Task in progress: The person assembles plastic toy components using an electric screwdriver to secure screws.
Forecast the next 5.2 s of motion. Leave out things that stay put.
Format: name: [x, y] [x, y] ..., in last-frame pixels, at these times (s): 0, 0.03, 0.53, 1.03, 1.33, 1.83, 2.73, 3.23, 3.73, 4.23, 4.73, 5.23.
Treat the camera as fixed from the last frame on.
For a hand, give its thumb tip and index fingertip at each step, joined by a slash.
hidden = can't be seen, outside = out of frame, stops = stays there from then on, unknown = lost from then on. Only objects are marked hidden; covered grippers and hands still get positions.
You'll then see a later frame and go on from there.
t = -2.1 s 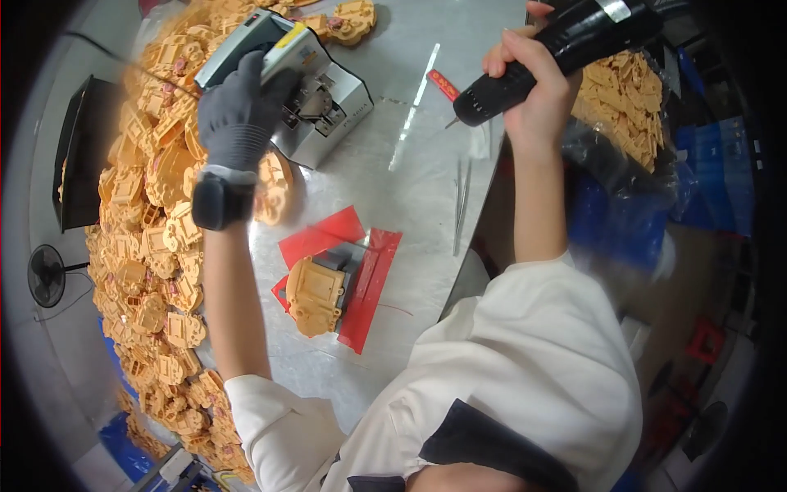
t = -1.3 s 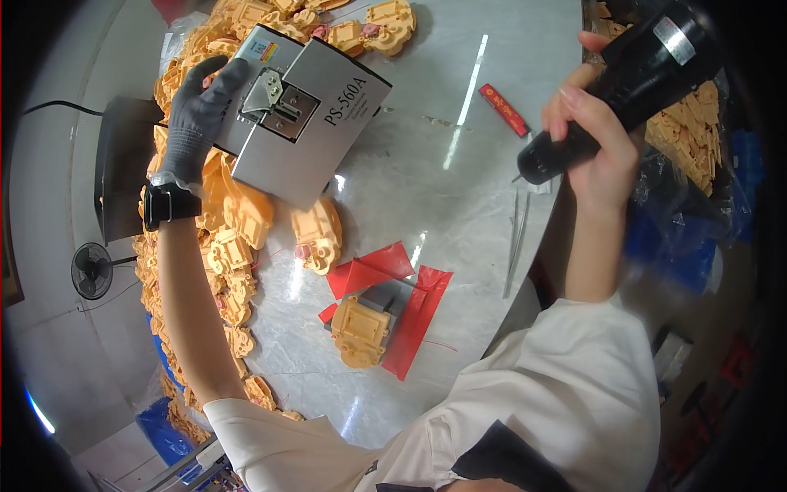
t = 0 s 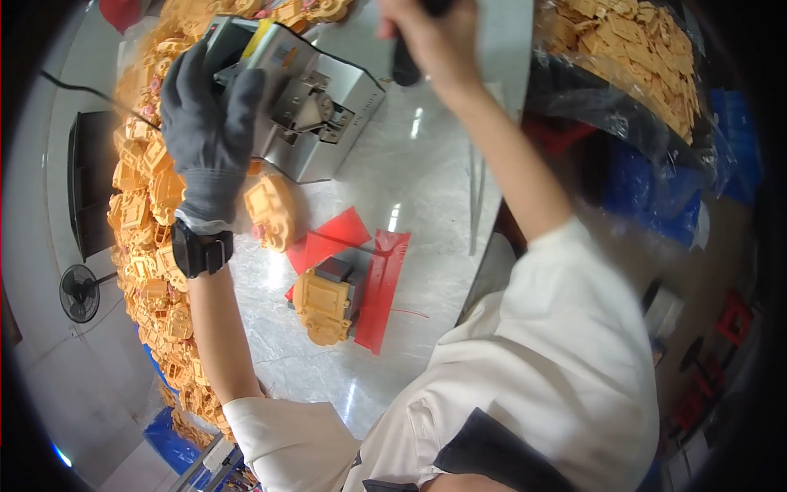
black electric screwdriver: [416, 31] [406, 31] [358, 33] [358, 33] [358, 33] [358, 33] [358, 33] [362, 69] [387, 24] [366, 32] [357, 114] [357, 114]
metal tweezers: [475, 203] [475, 203] [475, 203] [489, 202] [423, 134] [387, 152] [376, 155] [353, 137] [360, 140] [357, 151] [400, 157] [440, 91]
left hand: [262, 79]/[208, 47] [262, 75]/[211, 42] [261, 86]/[218, 50] [261, 84]/[217, 51] [263, 89]/[221, 53] [263, 89]/[221, 55] [260, 88]/[224, 53] [215, 102]/[229, 76] outside [217, 53]/[223, 41] [275, 74]/[257, 82] [284, 275]/[271, 248]
right hand: outside outside [499, 219]/[490, 214] [498, 228]/[502, 226] [414, 136]/[434, 126] [378, 155]/[398, 156] [379, 159]/[394, 155] [376, 161]/[387, 146] [392, 164]/[387, 151] [386, 167]/[383, 162] [442, 187]/[452, 186] [464, 112]/[473, 105]

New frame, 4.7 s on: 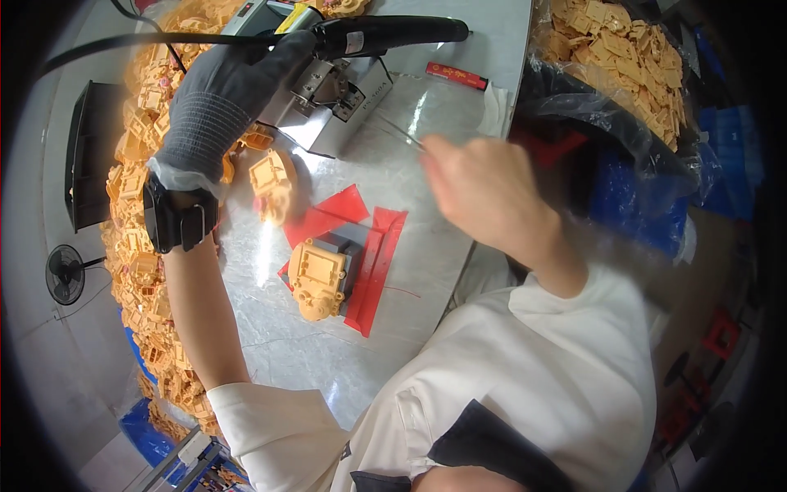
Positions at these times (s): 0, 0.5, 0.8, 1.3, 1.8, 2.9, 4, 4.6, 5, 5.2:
black electric screwdriver: [387, 33] [387, 33] [387, 33] [387, 33] [387, 33] [387, 33] [443, 77] [419, 69] [721, 181] [698, 169]
metal tweezers: [403, 134] [441, 84] [427, 99] hidden hidden hidden hidden hidden hidden [429, 124]
red lighter: [457, 76] [457, 76] [457, 76] [457, 76] [457, 76] [457, 76] [457, 76] [457, 76] [457, 76] [457, 95]
left hand: [301, 48]/[278, 58] [289, 228]/[276, 206] [291, 341]/[284, 322] [325, 340]/[306, 329] [319, 341]/[293, 329] [301, 287]/[292, 275] [181, 126]/[169, 122] [372, 222]/[364, 198] [424, 102]/[424, 100] [418, 164]/[421, 152]
right hand: [441, 163]/[450, 163] [462, 103]/[470, 98] [467, 150]/[474, 148] [327, 287]/[318, 292] [309, 274]/[303, 272] [375, 113]/[343, 86] [426, 104]/[450, 22] [387, 88]/[405, 26] unknown

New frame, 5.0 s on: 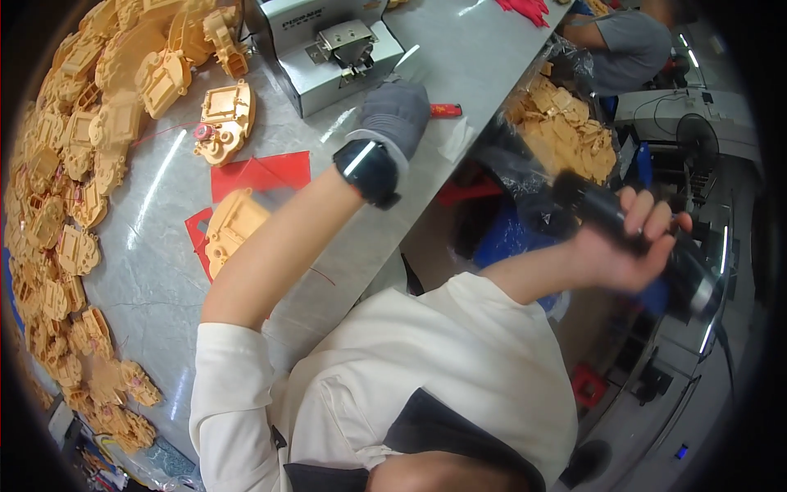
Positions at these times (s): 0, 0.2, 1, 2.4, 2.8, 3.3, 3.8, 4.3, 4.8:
black electric screwdriver: [639, 240] [625, 229] [579, 40] [131, 385] [134, 375] outside [123, 316] [110, 351] [116, 346]
metal tweezers: hidden [396, 126] [438, 170] hidden hidden [433, 189] stops
orange plastic toy gearbox housing: [234, 226] [234, 226] [234, 226] [256, 228] [253, 226] [261, 229] [250, 234] [238, 234] [235, 237]
left hand: [402, 106]/[402, 106] [375, 157]/[382, 147] [412, 209]/[412, 195] [277, 265]/[220, 233] [275, 264]/[222, 230] [271, 266]/[223, 234] [272, 268]/[210, 232] [253, 268]/[226, 257] [242, 272]/[221, 264]
right hand: [668, 248]/[686, 216] [644, 218]/[662, 186] [569, 11]/outside [218, 348]/[173, 326] [220, 338]/[184, 320] outside [216, 246]/[149, 127] [178, 303]/[90, 228] [178, 293]/[100, 207]

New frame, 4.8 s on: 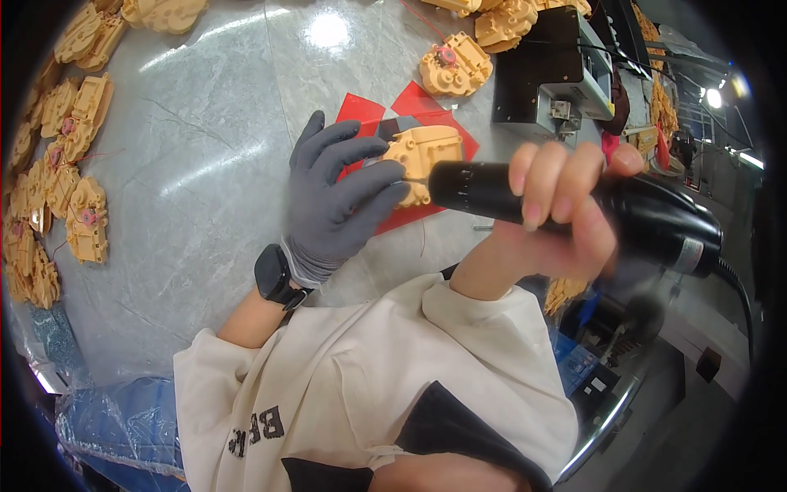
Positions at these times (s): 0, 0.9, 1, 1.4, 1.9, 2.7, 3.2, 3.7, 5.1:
black electric screwdriver: [580, 207] [576, 212] [573, 212] [579, 210] [577, 210] [588, 162] [585, 156] [583, 153] [624, 178]
left hand: [394, 192]/[394, 171] [377, 188]/[385, 173] unknown
right hand: [585, 216]/[640, 142] [583, 228]/[644, 146] [575, 224]/[639, 144] [577, 223]/[641, 145] [568, 221]/[624, 146] [540, 131]/[590, 79] [532, 127]/[581, 76] [544, 132]/[576, 69] [577, 173]/[610, 114]

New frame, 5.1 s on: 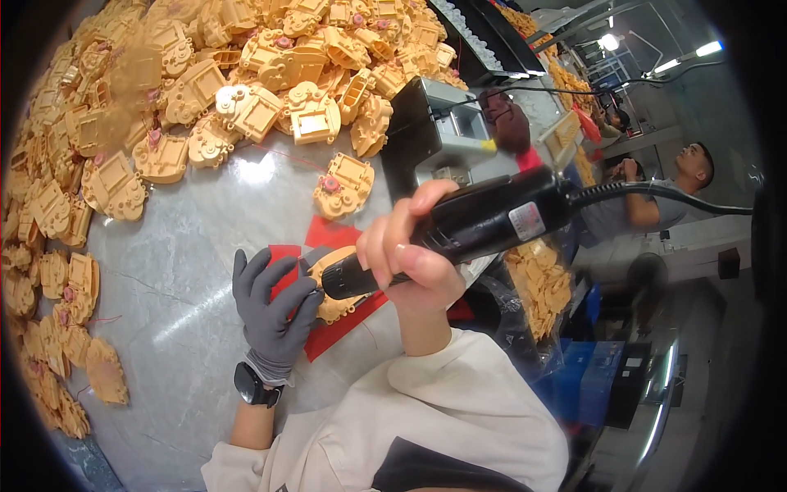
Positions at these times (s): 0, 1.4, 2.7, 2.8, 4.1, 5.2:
black electric screwdriver: [455, 234] [454, 228] [418, 248] [414, 248] [395, 243] [423, 263]
left hand: [315, 297]/[311, 283] [309, 293]/[306, 278] [341, 309]/[307, 257] [342, 309]/[308, 257] [344, 310]/[305, 258] [298, 276]/[286, 253]
right hand: [410, 256]/[420, 193] [394, 255]/[412, 198] [354, 253]/[379, 199] [350, 254]/[374, 201] [343, 247]/[359, 191] [436, 260]/[457, 181]

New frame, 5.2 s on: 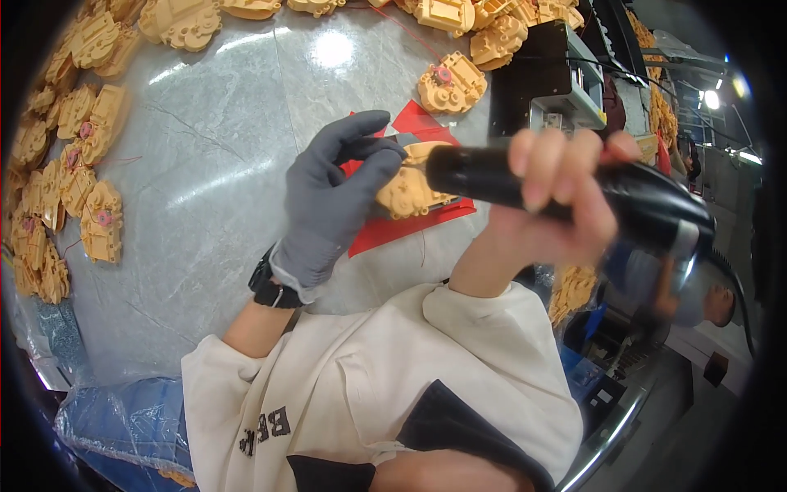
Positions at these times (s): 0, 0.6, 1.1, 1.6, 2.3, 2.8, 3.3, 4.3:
black electric screwdriver: [572, 191] [594, 239] [594, 210] [564, 167] [544, 141] [585, 144] [644, 239] [605, 251]
orange plastic toy gearbox housing: [102, 221] [102, 221] [102, 221] [102, 221] [102, 221] [102, 221] [102, 221] [265, 200]
left hand: [388, 154]/[380, 125] [403, 213]/[411, 151] [422, 207]/[417, 141] [409, 214]/[384, 146] [416, 207]/[392, 141] [410, 182]/[380, 128] unknown
right hand: [589, 193]/[636, 130] [652, 296]/[690, 227] [619, 234]/[660, 168] [510, 150]/[559, 102] [463, 130]/[514, 91] [566, 133]/[585, 93] [656, 244]/[675, 218] [614, 245]/[630, 227]

